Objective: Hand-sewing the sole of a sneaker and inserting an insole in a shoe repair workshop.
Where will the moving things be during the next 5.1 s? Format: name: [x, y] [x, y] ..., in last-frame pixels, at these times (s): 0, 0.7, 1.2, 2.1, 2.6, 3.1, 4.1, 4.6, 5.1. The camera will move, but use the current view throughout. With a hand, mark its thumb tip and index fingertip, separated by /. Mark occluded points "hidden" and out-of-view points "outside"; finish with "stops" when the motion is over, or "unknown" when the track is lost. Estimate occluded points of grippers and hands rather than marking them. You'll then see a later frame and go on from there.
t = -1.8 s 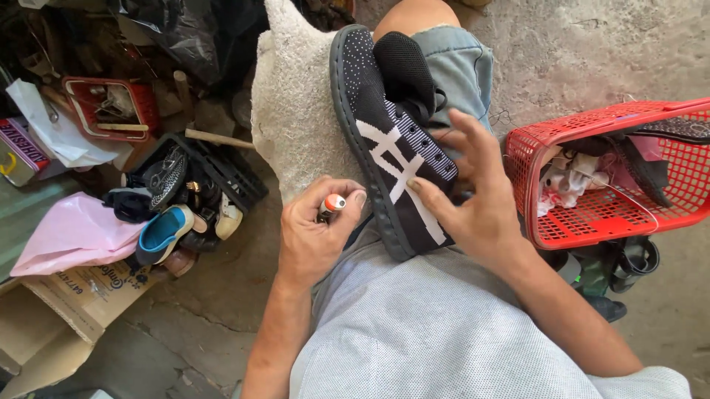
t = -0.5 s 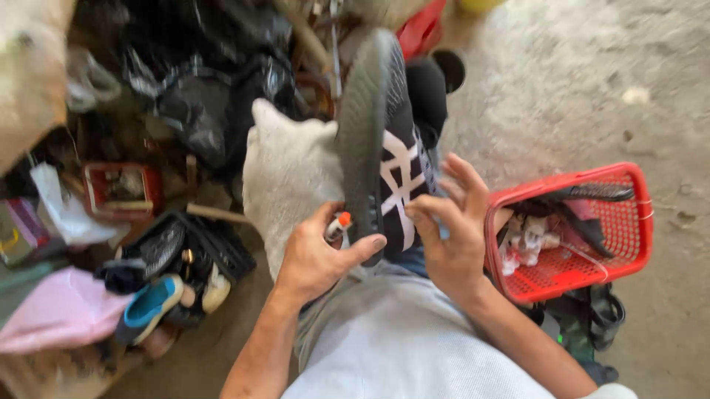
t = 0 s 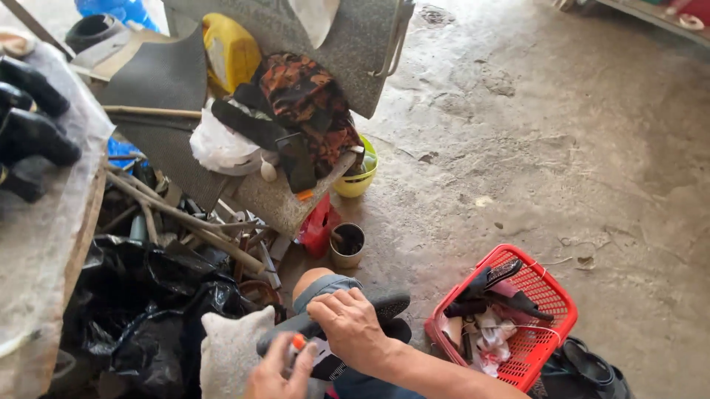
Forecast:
black sneaker with white stripes: [331, 330] [332, 325] [330, 319] [314, 321] [312, 321] [312, 321] [309, 321] [308, 322] [327, 327]
lighter with orange button: [294, 350] [299, 345] [309, 353] [317, 344] [316, 346] [318, 344] [315, 344] [315, 342] [252, 354]
left hand: [311, 345]/[300, 342] [312, 336]/[314, 331] [306, 350]/[320, 347] [309, 329]/[335, 353] [309, 331]/[327, 364] [308, 329]/[326, 362] [310, 330]/[328, 360] [308, 330]/[328, 359] [281, 341]/[266, 329]
right hand: [317, 315]/[314, 316] [324, 328]/[329, 328] [331, 320]/[334, 323] [326, 331]/[326, 334] [327, 332]/[328, 334] [329, 330]/[327, 330] [327, 324]/[327, 326] [330, 313]/[330, 314] [346, 253]/[345, 258]

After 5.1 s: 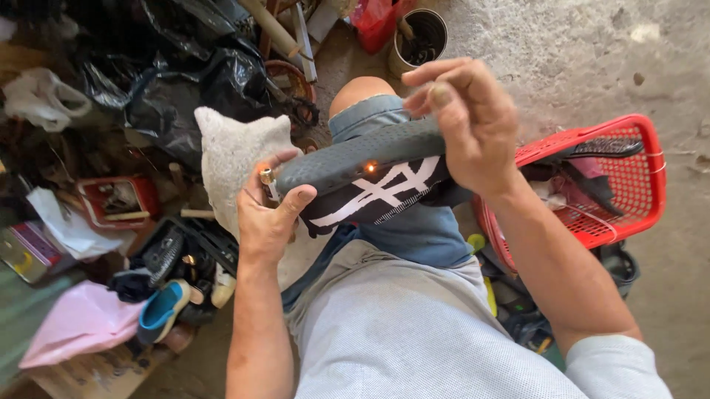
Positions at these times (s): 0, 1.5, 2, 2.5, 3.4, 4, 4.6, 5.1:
black sneaker with white stripes: [372, 177] [382, 206] [380, 210] [381, 205] [213, 227] [288, 185] [410, 142] [408, 157]
lighter with orange button: [270, 184] [327, 219] [277, 233] [223, 228] [235, 228] [244, 228] [290, 229] [279, 253]
left hand: [309, 184]/[291, 153] [357, 230]/[347, 222] [305, 233]/[292, 216] [251, 227]/[253, 221] [208, 256]/[232, 234] [270, 225]/[279, 188] [332, 227]/[323, 192] [303, 238]/[298, 230]
right hand: [446, 87]/[438, 92] [371, 215]/[376, 219] [369, 209]/[371, 208] [371, 204]/[373, 203] [366, 215]/[356, 193] [340, 242]/[333, 219] [400, 170]/[400, 179] [373, 184]/[380, 194]

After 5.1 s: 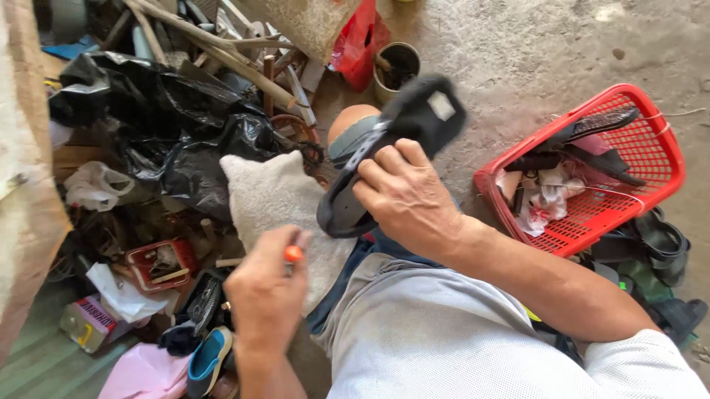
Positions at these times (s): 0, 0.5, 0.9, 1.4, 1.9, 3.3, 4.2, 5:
black sneaker with white stripes: [386, 153] [356, 157] [370, 171] [369, 166] [368, 167] [342, 151] [350, 162] [384, 180]
lighter with orange button: [292, 258] [306, 243] hidden hidden hidden [292, 242] [333, 274] [386, 290]
large red plastic basket: [582, 172] [582, 172] [582, 172] [582, 172] [582, 172] [582, 172] [602, 173] [590, 168]
left hand: [311, 241]/[306, 235] [318, 248]/[318, 231] [345, 228]/[353, 245] [325, 210]/[343, 227] [326, 206]/[345, 220] [317, 232]/[306, 233] [359, 260]/[340, 240] [409, 283]/[397, 257]
right hand: [362, 182]/[371, 190] [331, 206]/[333, 214] [350, 224]/[350, 224] [368, 214]/[370, 222] [368, 213]/[369, 217] [416, 232]/[401, 219] [555, 221]/[551, 217] [509, 202]/[504, 199]

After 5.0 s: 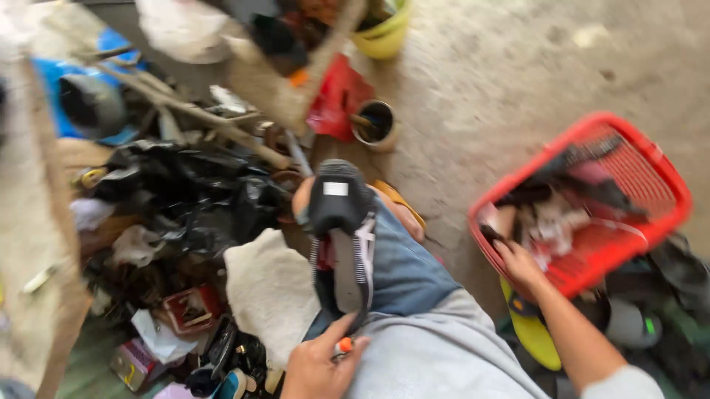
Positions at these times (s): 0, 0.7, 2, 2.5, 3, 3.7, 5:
black sneaker with white stripes: [341, 244] [332, 244] [332, 244] [355, 244] [383, 243] [334, 240] [309, 234]
lighter with orange button: [342, 349] [301, 348] hidden hidden hidden hidden hidden
yellow-green insole: [532, 330] [532, 330] [532, 330] [532, 330] [551, 333] [470, 256] [276, 364]
large red plastic basket: [579, 205] [464, 239] [581, 216] [574, 211] stops
left hand: [363, 342]/[356, 315] [314, 349]/[310, 313] [232, 266]/[245, 255] unknown
right hand: [498, 243]/[497, 238] [415, 184]/[424, 151] [554, 285]/[584, 280] [567, 374]/[589, 387] [556, 351]/[556, 359] [531, 173]/[538, 165] [334, 271]/[326, 247]

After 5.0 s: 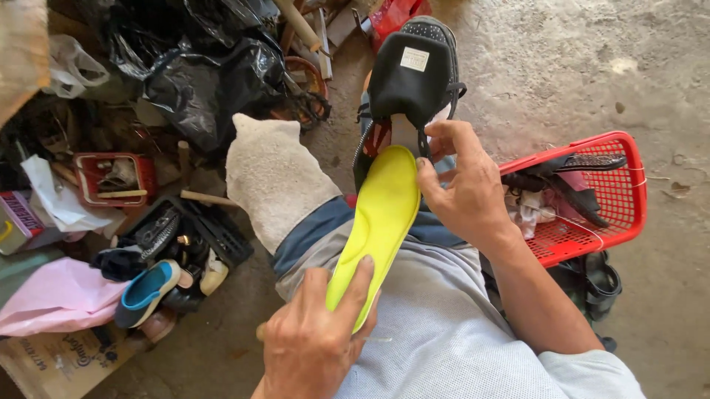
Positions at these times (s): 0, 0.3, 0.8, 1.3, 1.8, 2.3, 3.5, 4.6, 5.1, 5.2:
black sneaker with white stripes: [408, 111] [411, 114] [420, 117] [422, 120] [414, 130] [404, 144] [368, 116] [389, 165] [362, 206] [359, 209]
yellow-green insole: [375, 233] [397, 178] [406, 166] [404, 171] [384, 177] [398, 163] [346, 184] hidden hidden hidden
wooden-handled stitching awl: [311, 335] [346, 267] [380, 261] [354, 223] [331, 189] [322, 190] [278, 187] hidden hidden hidden
left hand: [369, 294]/[368, 263] [389, 232]/[388, 210] [405, 232]/[400, 199] [404, 206]/[397, 195] [344, 177]/[373, 148] [342, 175]/[362, 189] [298, 185]/[328, 164] [336, 226]/[331, 158] [276, 221]/[313, 105] [263, 233]/[308, 115]
right hand: [424, 163]/[428, 131] [440, 155]/[445, 125] [445, 154]/[451, 124] [440, 162]/[446, 131] [435, 176]/[443, 165] [386, 212]/[359, 204] [360, 250]/[339, 231] [381, 195]/[370, 171] [360, 185]/[338, 169] [353, 195]/[327, 179]

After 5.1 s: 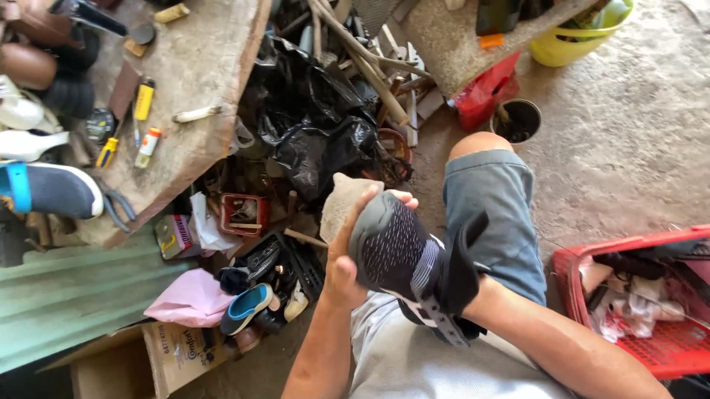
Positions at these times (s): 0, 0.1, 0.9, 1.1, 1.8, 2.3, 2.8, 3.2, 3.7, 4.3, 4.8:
black sneaker with white stripes: [416, 266] [411, 268] [416, 263] [439, 246] [443, 261] [461, 238] [496, 235] [502, 237] [498, 222] [493, 223] [485, 227]
wooden-handled stitching awl: hidden hidden hidden [332, 283] hidden hidden [439, 285] [423, 269] [446, 228] [401, 211] [359, 196]
left hand: [338, 266]/[378, 188] [329, 273]/[372, 196] [353, 292]/[345, 252] [369, 298]/[363, 249] [358, 306]/[374, 265] [391, 271]/[393, 241] [455, 245]/[450, 245] [449, 269]/[443, 260] [473, 203]/[476, 195] [463, 196]/[464, 192] [387, 165]/[392, 174]
right hand: [423, 247]/[404, 231] [413, 255]/[392, 239] [472, 294]/[441, 288] [448, 270]/[438, 258] [418, 290]/[392, 278] [455, 253]/[451, 258] [493, 246]/[487, 244] [505, 234]/[503, 227] [477, 228]/[476, 216] [471, 231]/[471, 215] [479, 233]/[481, 220]

